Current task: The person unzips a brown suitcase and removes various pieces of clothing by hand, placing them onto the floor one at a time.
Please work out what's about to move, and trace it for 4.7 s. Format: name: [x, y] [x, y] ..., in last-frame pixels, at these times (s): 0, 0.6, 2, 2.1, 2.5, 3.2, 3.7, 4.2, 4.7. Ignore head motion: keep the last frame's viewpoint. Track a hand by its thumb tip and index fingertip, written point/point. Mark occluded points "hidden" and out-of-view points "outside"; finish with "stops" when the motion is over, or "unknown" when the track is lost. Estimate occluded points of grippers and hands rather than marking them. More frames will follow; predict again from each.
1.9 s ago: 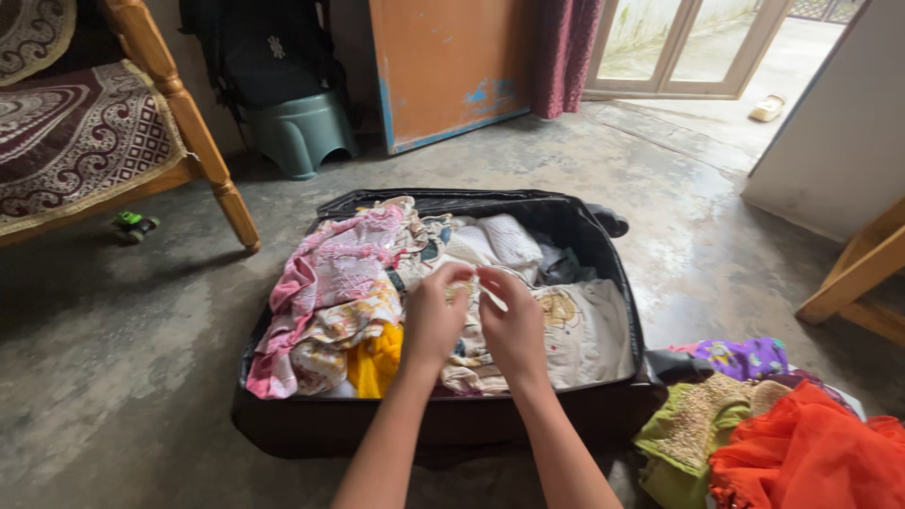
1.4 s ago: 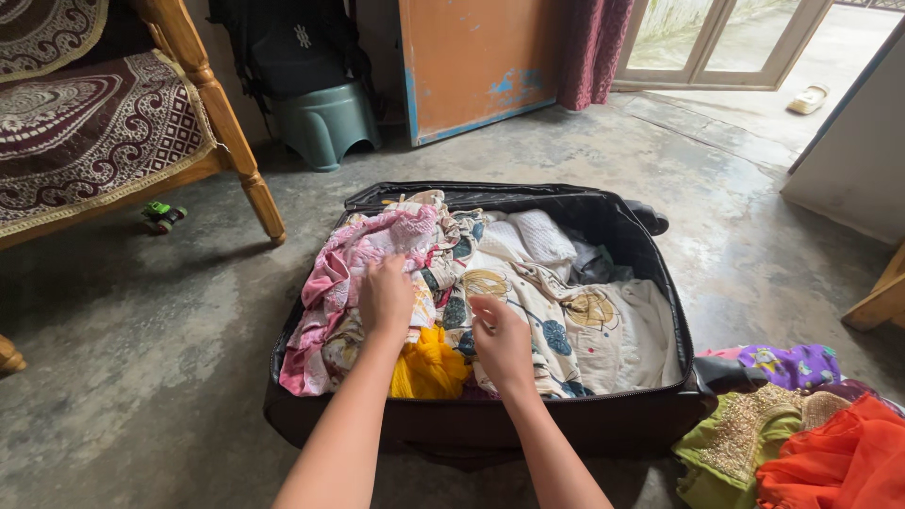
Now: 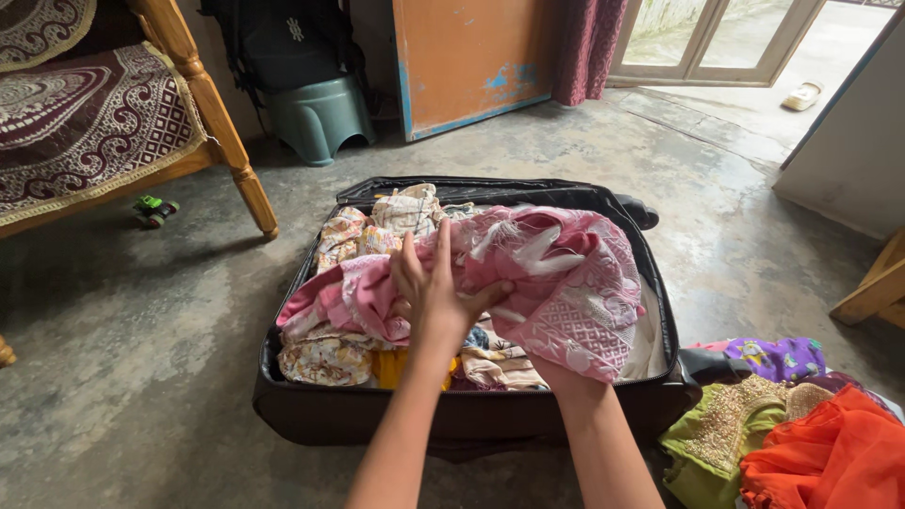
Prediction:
pink lace garment: [544, 280] [544, 301] [480, 344] [486, 338] [517, 339] [605, 374] [765, 404] [819, 443] [764, 424]
left hand: [510, 293]/[446, 219] [426, 290]/[427, 265] [458, 329]/[465, 317] [448, 328]/[461, 316] [416, 317]/[457, 301] [582, 361]/[576, 323] [746, 395]/[737, 343] [831, 458]/[832, 381] [799, 480]/[820, 429]
right hand: [587, 277]/[553, 253] [597, 276]/[564, 252] [535, 321]/[532, 315] [552, 312]/[555, 311] [617, 305]/[590, 286] [662, 324]/[648, 305] [852, 375]/[842, 354] outside [841, 470]/[841, 439]

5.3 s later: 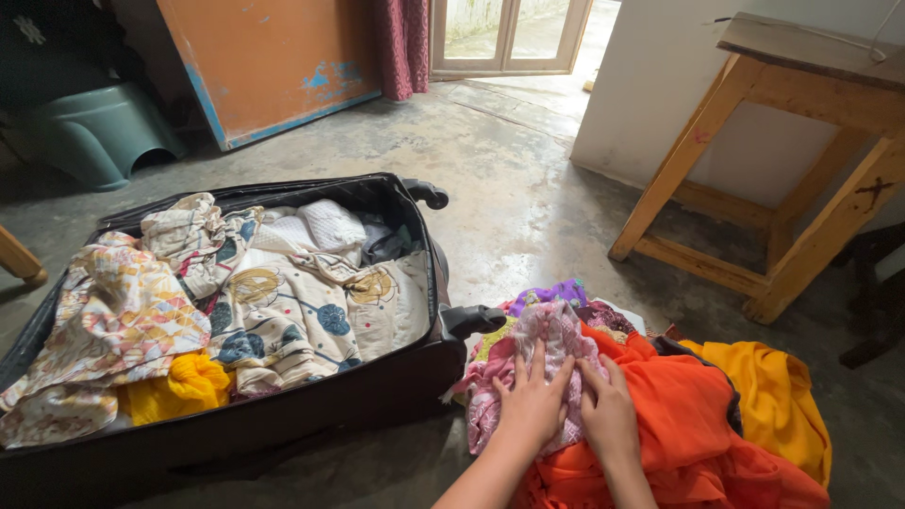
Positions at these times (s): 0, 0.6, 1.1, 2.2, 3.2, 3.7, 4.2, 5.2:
pink lace garment: [534, 365] [540, 384] stops
yellow and pink printed garment: [116, 328] [116, 328] [116, 328] [85, 353] [284, 340] [321, 338] [404, 334] [554, 359]
left hand: [562, 407]/[570, 357] [500, 347]/[499, 300] [252, 328]/[241, 278] [120, 345]/[127, 344] [201, 311]/[172, 292] [243, 306]/[239, 281] [323, 297]/[315, 262] [586, 319]/[595, 286]
right hand: [585, 386]/[582, 360] [502, 344]/[508, 304] [269, 343]/[260, 299] [153, 372]/[147, 320] [325, 306]/[311, 289] [386, 292]/[370, 268] [492, 301]/[478, 269] [602, 385]/[603, 343]

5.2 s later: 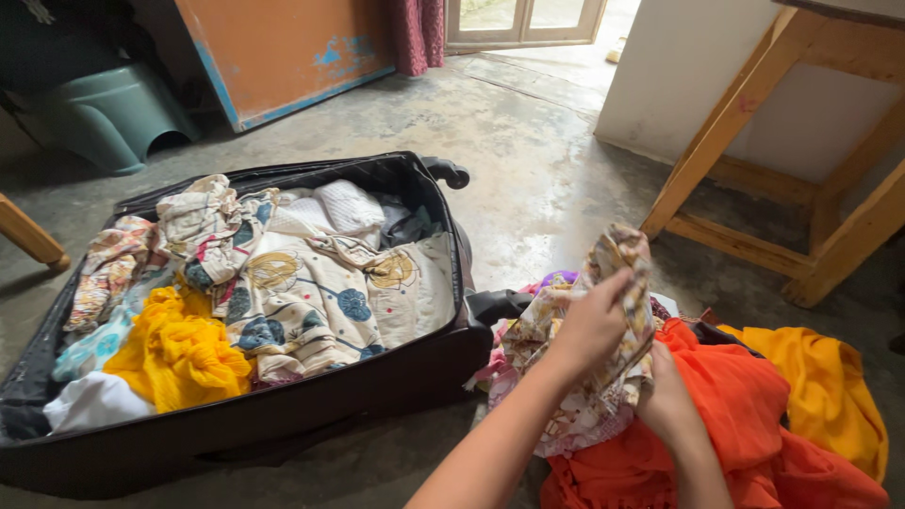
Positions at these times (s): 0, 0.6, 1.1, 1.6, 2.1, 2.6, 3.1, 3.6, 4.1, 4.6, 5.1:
yellow and pink printed garment: [587, 346] [556, 342] [551, 343] [542, 349] [482, 383] stops
cream garment with stripes and blue circles: [212, 230] [212, 230] [212, 230] [212, 230] [212, 230] [212, 230] [200, 233] [238, 257] [270, 261] [260, 251] [307, 311]
left hand: [623, 305]/[633, 269] [598, 375]/[606, 366] [595, 381]/[603, 366] [591, 378]/[601, 373] [487, 333]/[499, 296] [256, 261]/[269, 246] [204, 268]/[212, 260] [270, 301]/[267, 293] [229, 306]/[220, 310] [128, 278]/[184, 261] [184, 327]/[158, 312]
right hand: [634, 373]/[636, 329] [610, 380]/[615, 340] [605, 384]/[609, 340] [602, 386]/[604, 345] [508, 336]/[539, 283] [303, 335]/[300, 302] [263, 315]/[263, 292] [289, 268]/[308, 271] [322, 265]/[319, 249] [336, 231]/[336, 209] [381, 306]/[406, 279]

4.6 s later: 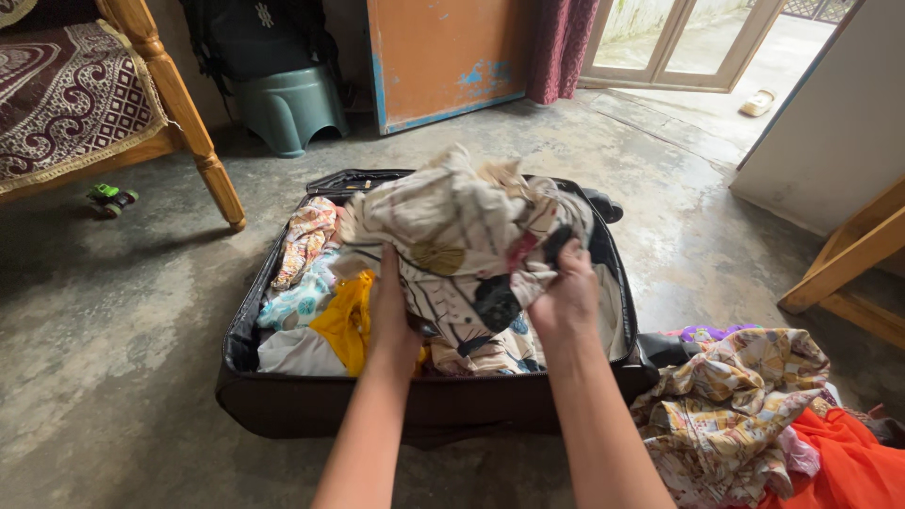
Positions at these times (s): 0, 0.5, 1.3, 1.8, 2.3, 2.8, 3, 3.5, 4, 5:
cream garment with stripes and blue circles: [460, 243] [477, 303] [554, 340] [599, 372] [622, 372] [772, 397] [810, 408] [837, 430] [799, 436] [768, 381]
left hand: [387, 247]/[412, 241] [392, 296]/[374, 279] [470, 346]/[506, 360] [532, 341]/[540, 320] [465, 351]/[489, 341] [640, 341]/[672, 339] [709, 337]/[736, 336] [768, 465]/[767, 389] [768, 478]/[759, 417] [738, 402]/[750, 340]
right hand: [561, 240]/[559, 220] [564, 314]/[593, 294] [552, 335]/[550, 306] [696, 406]/[689, 379] [762, 422]/[748, 398] [877, 409]/[852, 389] outside outside outside/[827, 459] [743, 433]/[756, 399]

